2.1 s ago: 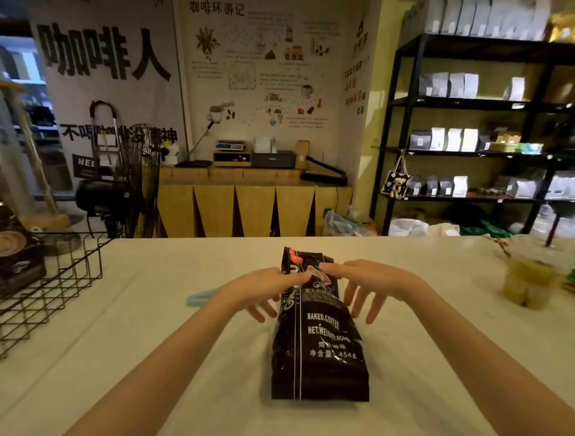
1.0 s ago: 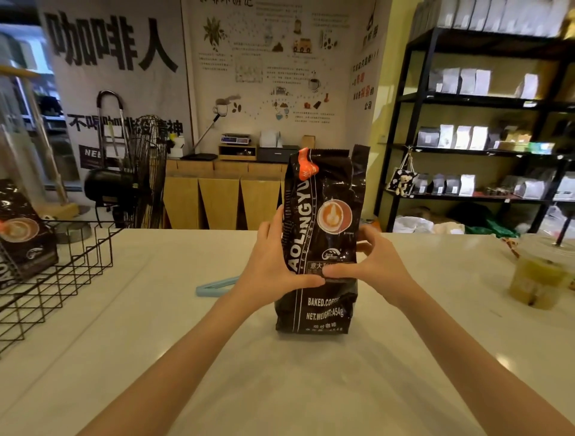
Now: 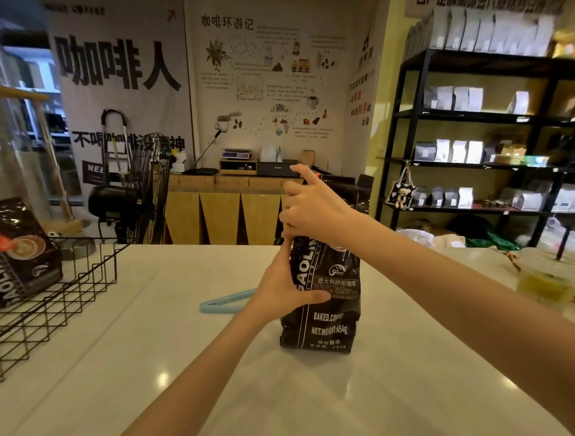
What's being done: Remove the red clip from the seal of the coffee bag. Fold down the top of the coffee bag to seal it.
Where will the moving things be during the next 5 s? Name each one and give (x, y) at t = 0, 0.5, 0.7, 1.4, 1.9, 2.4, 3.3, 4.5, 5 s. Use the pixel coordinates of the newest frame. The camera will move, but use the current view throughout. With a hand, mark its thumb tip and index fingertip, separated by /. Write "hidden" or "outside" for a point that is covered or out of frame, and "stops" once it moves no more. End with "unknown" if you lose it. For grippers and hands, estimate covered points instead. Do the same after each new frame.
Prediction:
dark brown coffee bag: (323, 268) (334, 267) (338, 267) (334, 269) (327, 268) (326, 262) (321, 272) (306, 262) (296, 262)
left hand: (335, 291)/(305, 229) (337, 254)/(315, 237) (336, 259)/(315, 242) (312, 249)/(316, 251) (299, 231)/(304, 254) (299, 227)/(304, 249) (358, 232)/(346, 239) (366, 217)/(331, 223) (362, 243)/(333, 253)
right hand: (288, 231)/(295, 225) (265, 226)/(303, 217) (260, 212)/(305, 209) (262, 195)/(303, 201) (257, 192)/(278, 188) (320, 295)/(337, 271) (325, 288)/(338, 257) (309, 335)/(330, 282) (310, 322)/(340, 275)

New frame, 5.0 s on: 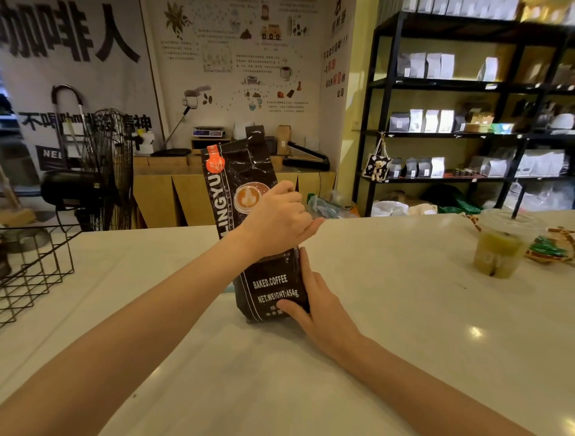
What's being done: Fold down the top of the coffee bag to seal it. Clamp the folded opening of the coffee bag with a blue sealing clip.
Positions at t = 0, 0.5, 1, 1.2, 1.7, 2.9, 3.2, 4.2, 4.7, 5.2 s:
dark brown coffee bag: (259, 236) (266, 228) (277, 235) (283, 237) (281, 239) (278, 258) (277, 257) (267, 261) (261, 259) (260, 258)
light blue sealing clip: (229, 289) (229, 289) (229, 289) (229, 289) (229, 289) (229, 289) (229, 289) (229, 289) (229, 289) (237, 234)
left hand: (324, 211)/(297, 224) (338, 229)/(312, 234) (263, 202)/(250, 195) (261, 200)/(263, 198) (252, 196)/(260, 203) (257, 190)/(259, 194) (253, 187)/(254, 194) (238, 180)/(251, 189) (231, 181)/(243, 189) (227, 181)/(240, 189)
right hand: (276, 295)/(304, 245) (271, 286)/(288, 248) (282, 293)/(291, 241) (294, 226)/(296, 204) (301, 201)/(295, 198) (296, 195)/(297, 186) (299, 192)/(301, 187) (291, 190)/(283, 191) unknown

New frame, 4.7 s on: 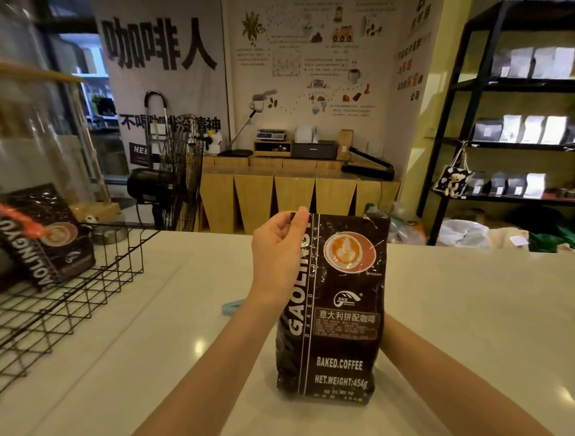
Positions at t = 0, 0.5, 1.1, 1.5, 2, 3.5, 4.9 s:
dark brown coffee bag: (333, 307) (332, 306) (332, 308) (334, 311) (336, 312) (339, 317) (343, 321)
light blue sealing clip: (233, 308) (278, 264) (337, 206) (330, 215) (313, 221) (341, 235) (363, 239)
left hand: (305, 208)/(318, 219) (301, 208)/(314, 219) (302, 210)/(316, 215) (300, 201)/(315, 219) (301, 197)/(317, 214) (332, 230)/(316, 219) (371, 224)/(366, 178)

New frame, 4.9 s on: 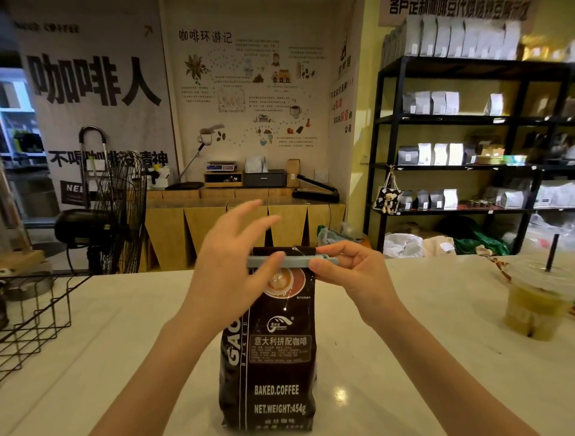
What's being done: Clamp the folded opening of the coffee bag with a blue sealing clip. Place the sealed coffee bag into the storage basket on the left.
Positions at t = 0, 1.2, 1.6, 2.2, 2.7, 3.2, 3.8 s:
dark brown coffee bag: (272, 340) (268, 340) (269, 336) (133, 218) outside outside outside
light blue sealing clip: (289, 262) (271, 261) (273, 259) (123, 143) outside outside outside
left hand: (287, 248)/(281, 209) (262, 303)/(232, 259) (265, 360)/(245, 308) (115, 237)/(89, 203) outside outside outside
right hand: (312, 264)/(316, 253) (314, 263)/(310, 251) (275, 364)/(282, 308) (146, 239)/(164, 212) outside outside outside

